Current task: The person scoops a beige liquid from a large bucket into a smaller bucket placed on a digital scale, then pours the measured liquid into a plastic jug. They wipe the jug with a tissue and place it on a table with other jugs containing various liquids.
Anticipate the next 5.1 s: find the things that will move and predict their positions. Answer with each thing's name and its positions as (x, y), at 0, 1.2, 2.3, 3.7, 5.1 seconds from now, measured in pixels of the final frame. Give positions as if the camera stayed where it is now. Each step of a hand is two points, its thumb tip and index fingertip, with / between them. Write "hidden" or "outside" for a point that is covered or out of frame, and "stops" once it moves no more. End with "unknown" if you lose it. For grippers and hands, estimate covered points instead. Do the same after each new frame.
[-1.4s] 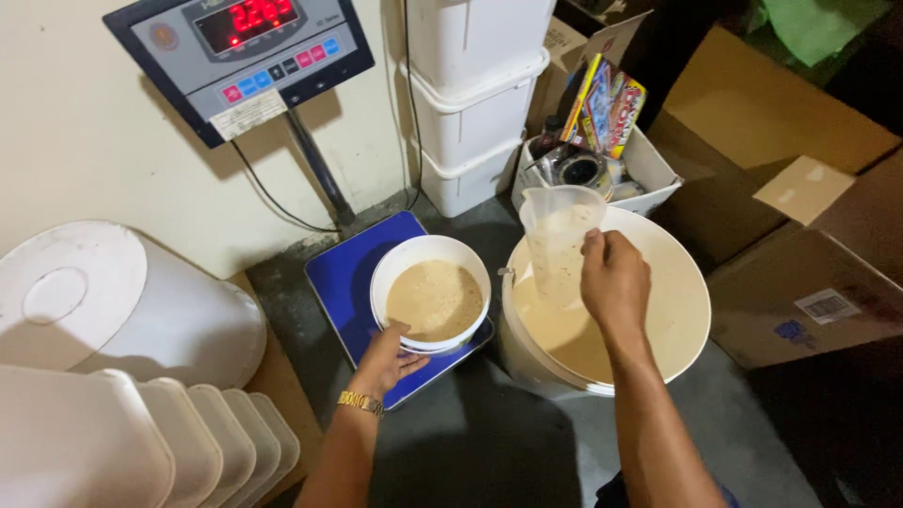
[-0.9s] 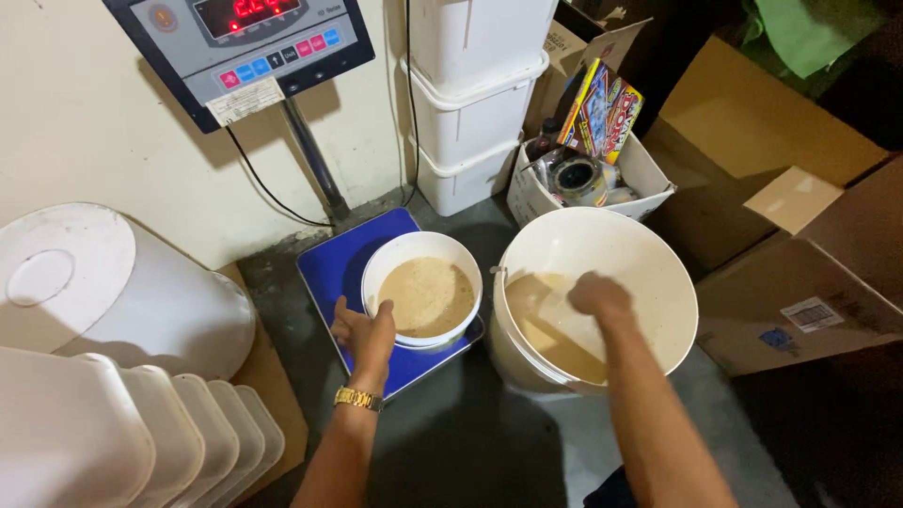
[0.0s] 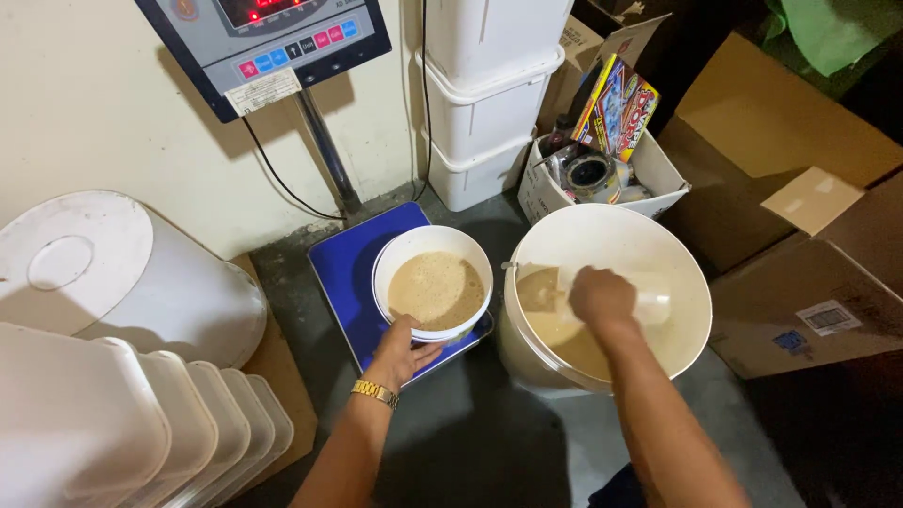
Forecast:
clear plastic measuring jug: (610, 296) (565, 256) (625, 249) hidden hidden
small white bucket with yellow label, holding beige liquid: (433, 284) (410, 317) (444, 278) outside hidden
left hand: (418, 322)/(420, 321) (380, 338)/(316, 339) (425, 313)/(436, 310) (732, 359)/(698, 338) unknown
right hand: (578, 292)/(585, 293) (582, 261)/(573, 270) (640, 258)/(634, 263) unknown

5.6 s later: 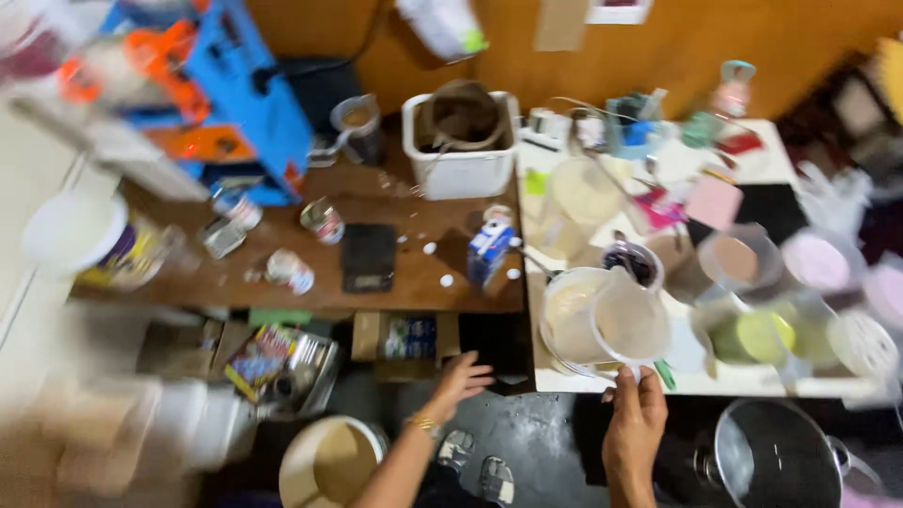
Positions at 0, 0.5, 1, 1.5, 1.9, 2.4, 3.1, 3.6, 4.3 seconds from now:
clear plastic measuring jug: (629, 319) (358, 305) (232, 302) (194, 299) (188, 299) (250, 304) (492, 398) (356, 472) (336, 472)
empty white bucket with yellow and purple label: (90, 243) (90, 243) (90, 243) (102, 255) (66, 276) (143, 281) (380, 356) outside outside
left hand: (469, 354)/(479, 358) (266, 389)/(285, 377) (101, 301)/(133, 304) (78, 263)/(108, 279) (68, 294)/(89, 288) (92, 332)/(104, 332) (355, 422)/(368, 423) outside outside
right hand: (625, 370)/(619, 369) (389, 325)/(385, 331) (252, 313)/(255, 319) (213, 310)/(218, 316) (209, 309)/(212, 314) (269, 310)/(269, 316) (514, 412)/(508, 416) (381, 473)/(375, 479) (343, 475)/(350, 471)

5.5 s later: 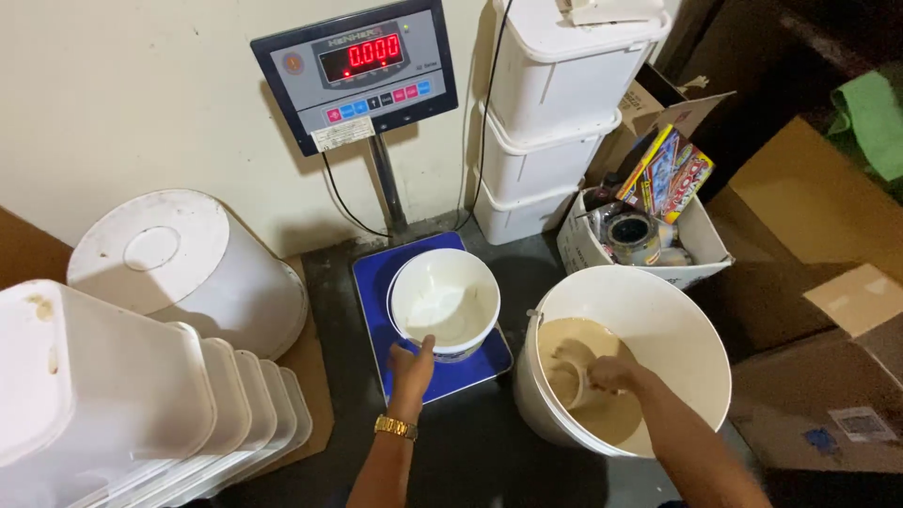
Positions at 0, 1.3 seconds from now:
clear plastic measuring jug: (570, 375) (621, 329)
empty white bucket with yellow and purple label: (443, 303) (447, 326)
left hand: (433, 338)/(398, 345) (429, 365)/(402, 360)
right hand: (592, 382)/(596, 390) (690, 324)/(678, 341)

